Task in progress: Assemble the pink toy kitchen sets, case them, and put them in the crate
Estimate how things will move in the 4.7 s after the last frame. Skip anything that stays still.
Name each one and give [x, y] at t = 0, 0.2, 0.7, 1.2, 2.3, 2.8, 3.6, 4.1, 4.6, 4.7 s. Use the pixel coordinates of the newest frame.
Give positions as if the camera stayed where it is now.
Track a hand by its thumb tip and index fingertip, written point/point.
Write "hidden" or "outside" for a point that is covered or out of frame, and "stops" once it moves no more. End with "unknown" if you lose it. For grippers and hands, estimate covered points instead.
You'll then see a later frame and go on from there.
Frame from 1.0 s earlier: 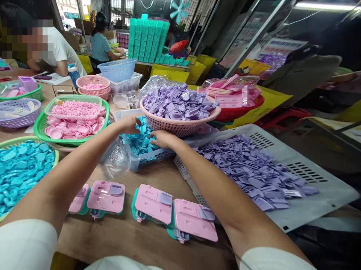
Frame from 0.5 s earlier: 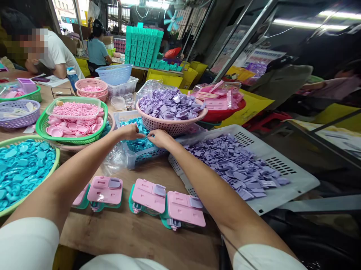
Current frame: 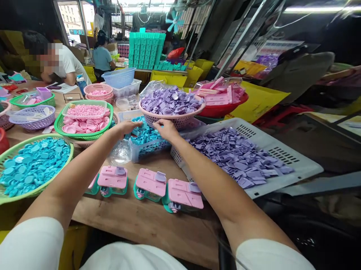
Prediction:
teal plastic shelf piece: hidden [173, 127] [178, 162] [184, 167] [189, 175] [182, 175] [182, 180] [181, 179] [182, 180] [183, 185]
handful of teal shelf pieces: hidden hidden [166, 178] [166, 191] [162, 201] [175, 205] [175, 206] [174, 204] [165, 210] [161, 211]
left hand: [147, 122]/[142, 129] [149, 126]/[143, 129] [183, 164]/[174, 172] [186, 172]/[177, 184] [165, 201]/[172, 193] [173, 209]/[178, 193] [173, 211]/[178, 195] [172, 209]/[179, 194] [173, 209]/[169, 198] [168, 212]/[162, 204]
right hand: [154, 123]/[153, 127] [173, 112]/[164, 124] [193, 159]/[181, 156] [184, 170]/[181, 162] [179, 175]/[177, 161] [183, 181]/[182, 177] [181, 185]/[180, 183] [179, 185]/[173, 172] [180, 186]/[176, 172] [174, 195]/[170, 177]

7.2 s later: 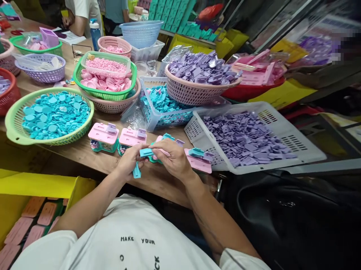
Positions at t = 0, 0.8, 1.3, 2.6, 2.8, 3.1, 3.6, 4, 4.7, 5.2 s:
teal plastic shelf piece: [146, 152] [131, 130] [137, 128] [129, 149] [136, 135] [132, 130] [132, 130] [131, 131] [129, 131] [128, 133]
teal plastic shelf piece: [136, 172] hidden hidden hidden hidden hidden hidden hidden hidden [102, 120]
left hand: [148, 141]/[151, 147] [134, 131]/[133, 127] [129, 126]/[127, 129] [128, 154]/[127, 151] [133, 146]/[129, 133] [130, 129]/[129, 131] [128, 127]/[125, 131] [127, 127]/[124, 131] [128, 127]/[127, 128] [97, 113]/[100, 117]
right hand: [150, 155]/[145, 152] [126, 138]/[124, 129] [130, 121]/[128, 120] [129, 156]/[124, 147] [133, 142]/[132, 133] [133, 130]/[130, 121] [131, 132]/[131, 130] [131, 131]/[130, 129] [131, 133]/[131, 129] [99, 123]/[99, 116]

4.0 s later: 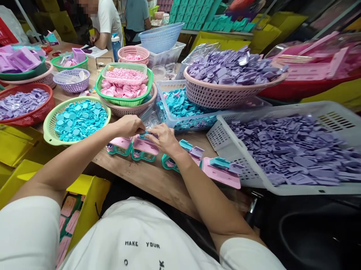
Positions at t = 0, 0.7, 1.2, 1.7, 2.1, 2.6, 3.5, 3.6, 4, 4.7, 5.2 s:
teal plastic shelf piece: [144, 135] [141, 136] [140, 138] [139, 140] stops
teal plastic shelf piece: hidden hidden [115, 125] [116, 132] [118, 131] [117, 133] [120, 135] stops
left hand: [140, 131]/[137, 135] [142, 131]/[141, 132] [111, 119]/[114, 122] [110, 130]/[111, 128] [114, 134]/[114, 131] [113, 135]/[114, 131] [90, 129]/[88, 127] [90, 129]/[88, 128] [80, 119]/[75, 118] [90, 127]/[89, 123] [70, 113]/[71, 113]
right hand: [144, 135]/[143, 133] [144, 137]/[144, 133] [113, 128]/[114, 121] [111, 128]/[111, 129] [113, 130]/[116, 130] [112, 131]/[115, 133] [93, 124]/[91, 124] [94, 123]/[93, 124] [98, 128]/[92, 124] [81, 96]/[82, 100] [94, 124]/[95, 121]

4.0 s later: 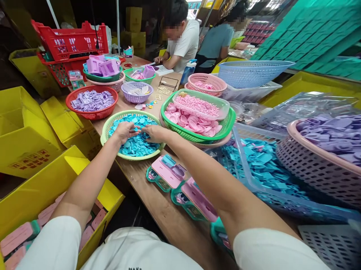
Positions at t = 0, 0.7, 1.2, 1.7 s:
left hand: [136, 128]/[132, 125] [140, 137]/[142, 134] [129, 118]/[130, 119] [129, 118]/[135, 121]
right hand: [146, 141]/[142, 134] [152, 110]/[148, 112] [144, 135]/[145, 133] [143, 135]/[145, 132]

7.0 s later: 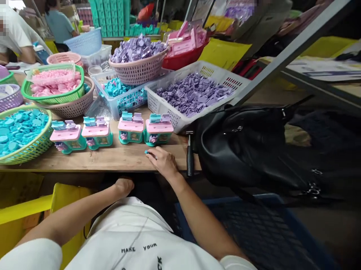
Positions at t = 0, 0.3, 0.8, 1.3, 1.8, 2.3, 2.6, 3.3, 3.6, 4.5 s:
handful of teal oval pieces: hidden [99, 175] [55, 159] [17, 145] [75, 146] [141, 147] [152, 129] [152, 139] [152, 143] [155, 135]
small teal oval pieces with pegs: [147, 152] [151, 159] hidden hidden hidden [162, 155] [180, 129] [174, 130] [166, 142] hidden
left hand: [136, 186]/[134, 191] [95, 176]/[97, 178] [22, 144]/[25, 141] [16, 145]/[21, 144] [24, 122]/[30, 127] [153, 148]/[146, 156] [168, 129]/[163, 136] [152, 122]/[164, 133] [150, 126]/[159, 135] [171, 128]/[167, 138]
right hand: [147, 153]/[146, 151] [136, 156]/[135, 156] [33, 131]/[40, 132] [41, 139]/[41, 135] [22, 121]/[26, 121] [151, 150]/[148, 147] [168, 124]/[164, 127] [167, 122]/[164, 124] [155, 135]/[153, 135] unknown

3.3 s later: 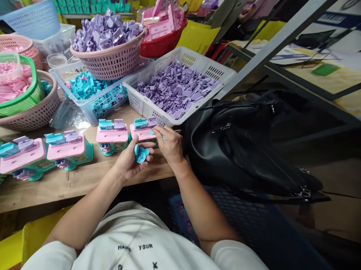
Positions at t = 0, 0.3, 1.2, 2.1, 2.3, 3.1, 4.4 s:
handful of teal oval pieces: [141, 154] [141, 158] [144, 151] [142, 154] [142, 154] [127, 165] hidden
small teal oval piece: [153, 133] [154, 133] [154, 133] [152, 135] [151, 135] [143, 138] [143, 138]
small teal oval pieces with pegs: [164, 138] [157, 158] hidden [169, 141] [168, 144] [145, 164] [140, 169]
left hand: [139, 133]/[153, 145] [137, 138]/[148, 149] [162, 144]/[157, 151] [146, 149]/[149, 141] [147, 149]/[150, 141] [119, 146]/[132, 151] [132, 205]/[132, 205]
right hand: [155, 130]/[151, 131] [144, 152]/[141, 148] unknown

